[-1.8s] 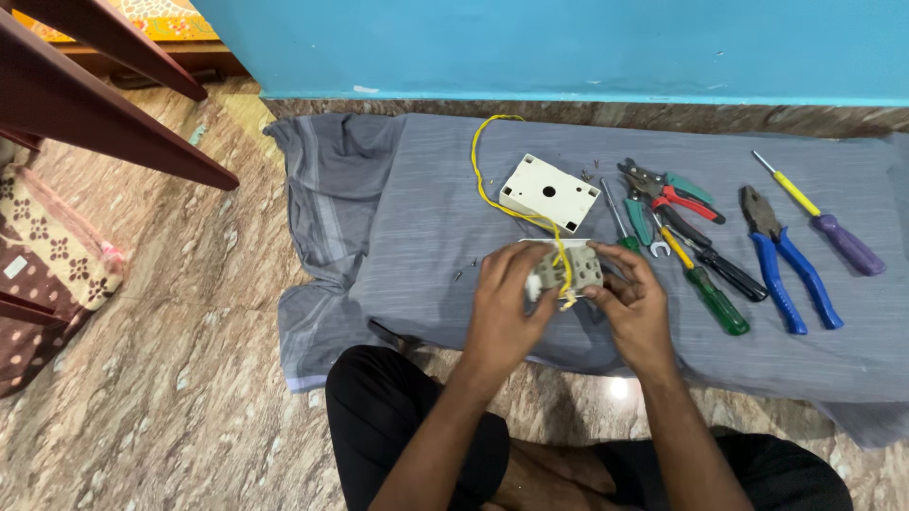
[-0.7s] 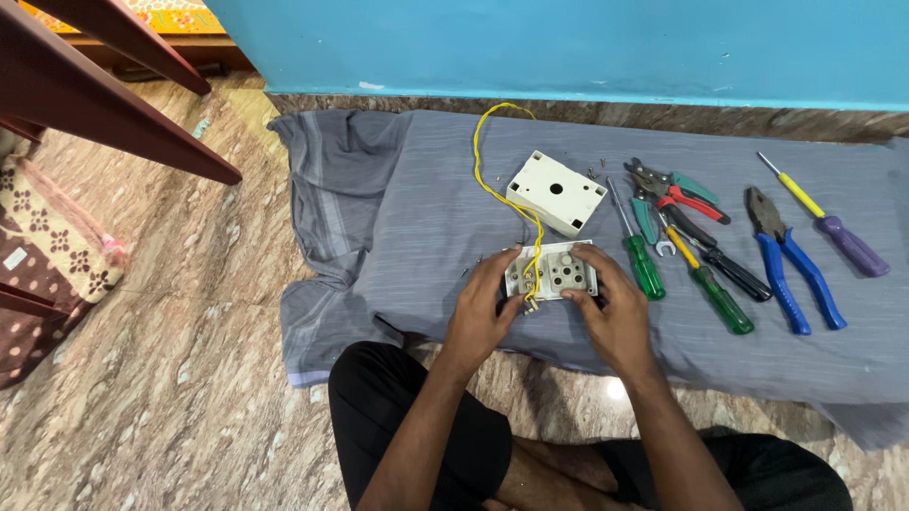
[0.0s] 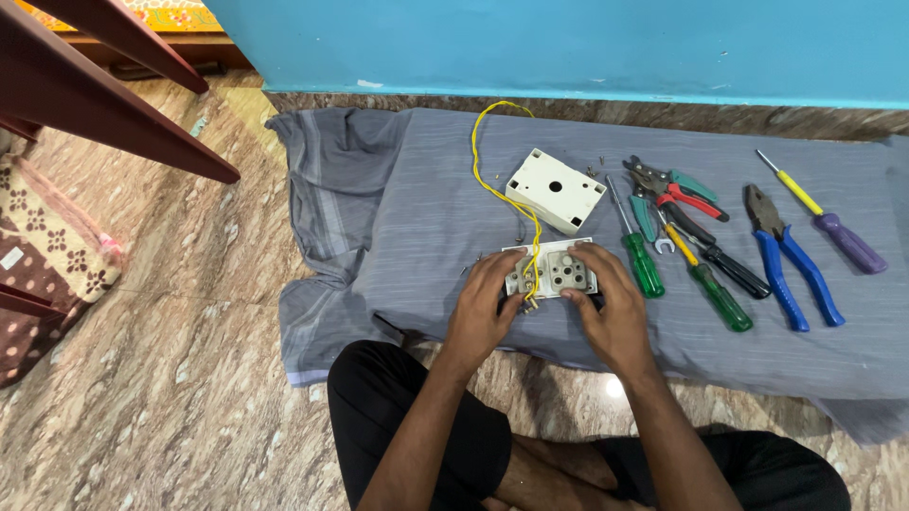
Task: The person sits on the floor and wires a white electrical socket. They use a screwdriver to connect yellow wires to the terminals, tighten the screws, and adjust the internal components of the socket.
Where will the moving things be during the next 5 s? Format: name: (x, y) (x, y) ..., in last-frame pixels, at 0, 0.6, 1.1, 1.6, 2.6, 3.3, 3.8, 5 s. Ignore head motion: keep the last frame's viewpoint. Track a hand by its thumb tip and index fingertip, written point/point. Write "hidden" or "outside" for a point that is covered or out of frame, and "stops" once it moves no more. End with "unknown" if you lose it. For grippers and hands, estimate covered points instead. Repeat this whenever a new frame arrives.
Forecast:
white socket faceplate: (548, 267) (548, 269) (548, 270) (558, 267) (540, 257) (565, 270) (588, 276) (575, 263)
grey ceramic socket block: (567, 271) (568, 273) (575, 278) (607, 281) hidden (583, 313) stops
left hand: (526, 299)/(522, 251) (525, 301)/(524, 252) (513, 290)/(517, 247) (519, 291)/(522, 242) (526, 290)/(526, 241) (530, 292)/(506, 235) (541, 312)/(533, 241) (538, 304)/(541, 247)
right hand: (559, 290)/(573, 250) (561, 291)/(575, 248) (565, 301)/(583, 258) (596, 311)/(612, 277) (544, 315)/(554, 275) (537, 334)/(595, 272) (589, 303)/(587, 282) (576, 284)/(561, 278)

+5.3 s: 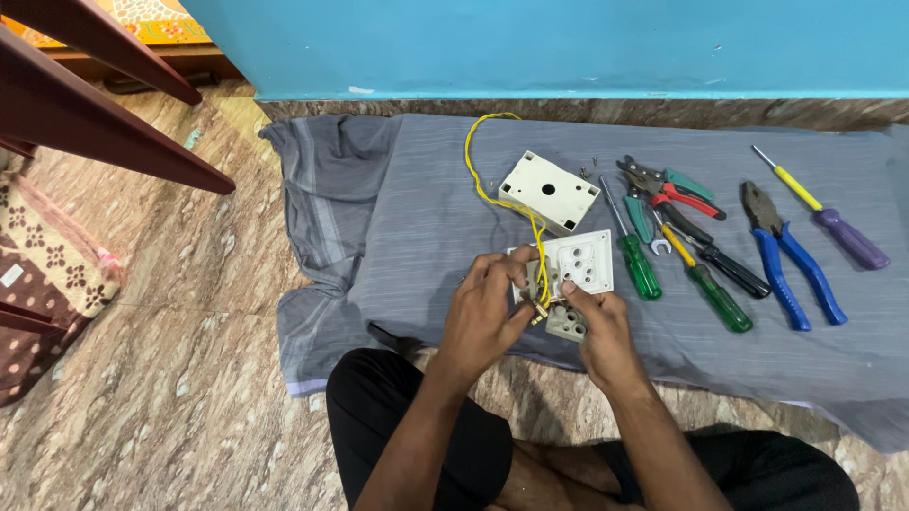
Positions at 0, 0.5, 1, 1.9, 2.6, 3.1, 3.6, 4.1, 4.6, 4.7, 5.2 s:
white socket faceplate: (567, 267) (565, 263) (563, 262) (559, 255) (536, 253) (547, 253) (553, 253) stops
yellow wires with attached switch block: (504, 206) (515, 203) (509, 205) (515, 213) (502, 210) (505, 211) (506, 214) (511, 232) (513, 254) (513, 256) (511, 267)
green-handled screwdriver with bare steel shaft: (632, 250) (632, 250) (632, 250) (632, 250) (637, 249) (616, 315) (606, 322) (595, 325) (580, 315) (581, 316) (555, 307)
left hand: (528, 305)/(522, 269) (527, 299)/(524, 255) (519, 281)/(518, 266) (540, 300)/(535, 273) (517, 295)/(519, 287) (531, 295)/(515, 247) (531, 292)/(518, 233) (533, 298)/(517, 229) (535, 292)/(519, 234) stops
right hand: (570, 287)/(558, 281) (572, 285)/(557, 283) (571, 280)/(555, 287) (583, 268)/(568, 264) (642, 268)/(660, 251) (636, 340)/(651, 319) (619, 351)/(632, 321) (603, 348)/(614, 319) (593, 326)/(598, 303) (624, 325)/(590, 288) (599, 326)/(565, 284)

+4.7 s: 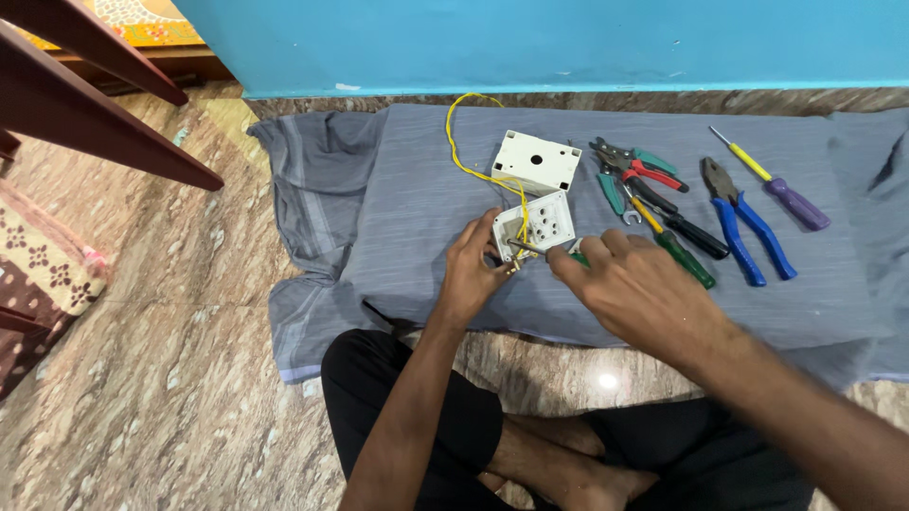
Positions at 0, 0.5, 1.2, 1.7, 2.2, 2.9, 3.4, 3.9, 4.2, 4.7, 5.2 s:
white socket faceplate: (534, 227) (533, 225) (521, 226) (522, 227) (531, 236) (518, 247) (518, 247) (518, 247) (518, 247) (518, 247) (518, 234)
green-handled screwdriver with bare steel shaft: (552, 255) (531, 248) (534, 245) (552, 241) (527, 195) (507, 190) (507, 197) (497, 195) (499, 198) (514, 183) (538, 199)
left hand: (517, 264)/(501, 208) (519, 265)/(504, 207) (518, 261)/(497, 202) (519, 264)/(499, 205) (500, 252)/(507, 193) (513, 210)/(513, 171) (511, 209)/(512, 182) (507, 211)/(506, 182) (510, 211)/(509, 172) (516, 203)/(510, 186) (511, 261)/(508, 250)
right hand: (593, 272)/(562, 241) (571, 275)/(540, 241) (536, 248)/(502, 206) (556, 262)/(539, 219) (538, 199)/(518, 167) (516, 196)/(501, 167) (517, 202)/(483, 168) (505, 209)/(481, 169) (509, 197)/(475, 169) (510, 200)/(516, 176) (527, 202)/(507, 165)

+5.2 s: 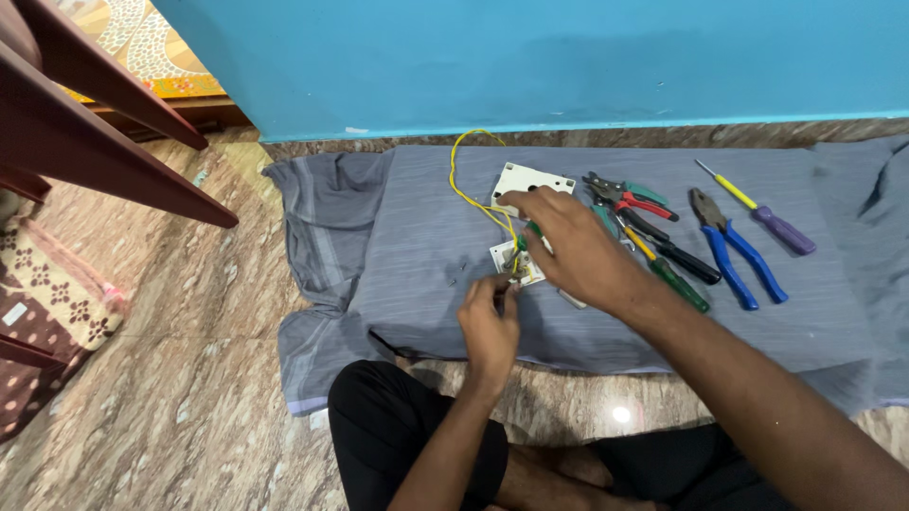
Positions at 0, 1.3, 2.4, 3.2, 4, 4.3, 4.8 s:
green-handled screwdriver with bare steel shaft: (534, 230) (517, 233) (523, 238) (566, 220) (546, 237) (537, 237) (533, 237)
left hand: (511, 288)/(509, 278) (533, 299)/(527, 286) (534, 297)/(528, 289) (525, 305)/(525, 272) (531, 304)/(525, 276) (532, 302)/(526, 278) (540, 284)/(534, 276)
right hand: (524, 233)/(505, 199) (533, 247)/(493, 221) (531, 257)/(499, 215) (581, 222)/(576, 205) (551, 241)/(554, 223) (542, 244)/(547, 224) (533, 228)/(534, 220)

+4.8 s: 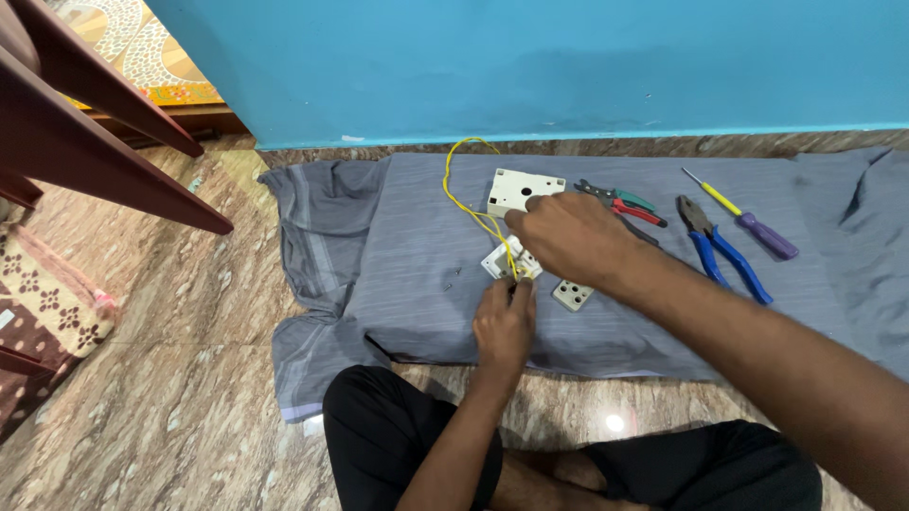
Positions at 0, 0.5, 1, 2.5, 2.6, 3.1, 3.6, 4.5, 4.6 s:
white socket faceplate: (513, 261) (524, 254) (530, 254) (524, 263) (523, 263) (509, 244) (535, 256) stops
yellow wires with attached switch block: (473, 214) (470, 212) (469, 212) (451, 203) (450, 205) (463, 203) stops
left hand: (533, 287)/(527, 279) (524, 276)/(500, 253) (510, 282)/(502, 259) (529, 232)/(516, 215) (527, 233)/(512, 208) (537, 259)/(475, 225) (516, 285)/(505, 224) stops
right hand: (526, 232)/(528, 224) (513, 232)/(548, 219) (547, 223)/(538, 221) (518, 221)/(512, 207) (509, 218)/(505, 201) (514, 209)/(522, 203) (549, 221)/(501, 228) (534, 224)/(503, 214) (529, 231)/(490, 204)

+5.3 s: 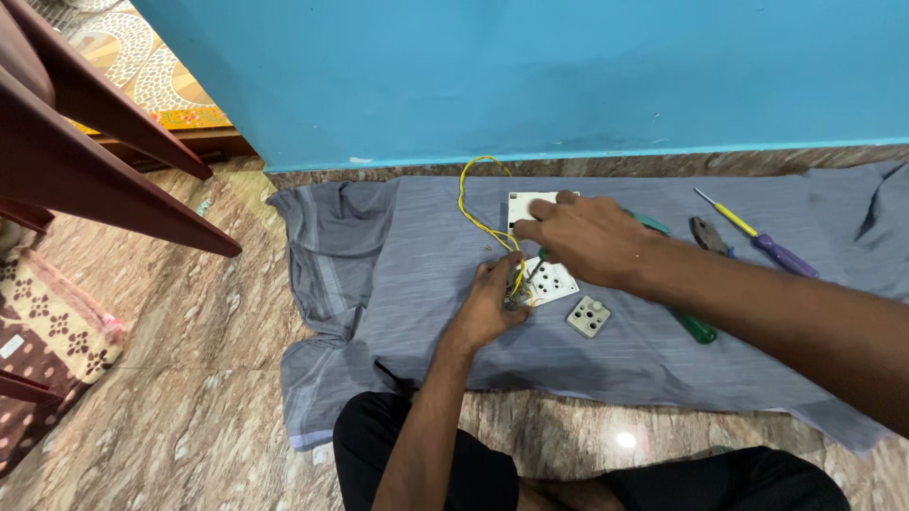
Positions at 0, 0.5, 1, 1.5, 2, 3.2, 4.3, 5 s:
yellow wires with attached switch block: (481, 227) (481, 225) (479, 223) (481, 225) (479, 222) (479, 224) (459, 191) (459, 189)
green-handled screwdriver with bare steel shaft: (544, 254) (535, 258) (542, 253) (544, 254) (541, 250) (618, 280) stops
left hand: (528, 316)/(521, 252) (527, 316)/(523, 256) (528, 312)/(520, 251) (528, 312)/(522, 253) (525, 313)/(518, 252) (522, 298)/(513, 249) (443, 273)/(471, 268) (425, 253)/(468, 261)
right hand: (547, 255)/(520, 233) (528, 257)/(478, 232) (530, 234)/(524, 208) (543, 242)/(544, 230) (552, 246)/(499, 233) (620, 291)/(630, 275) stops

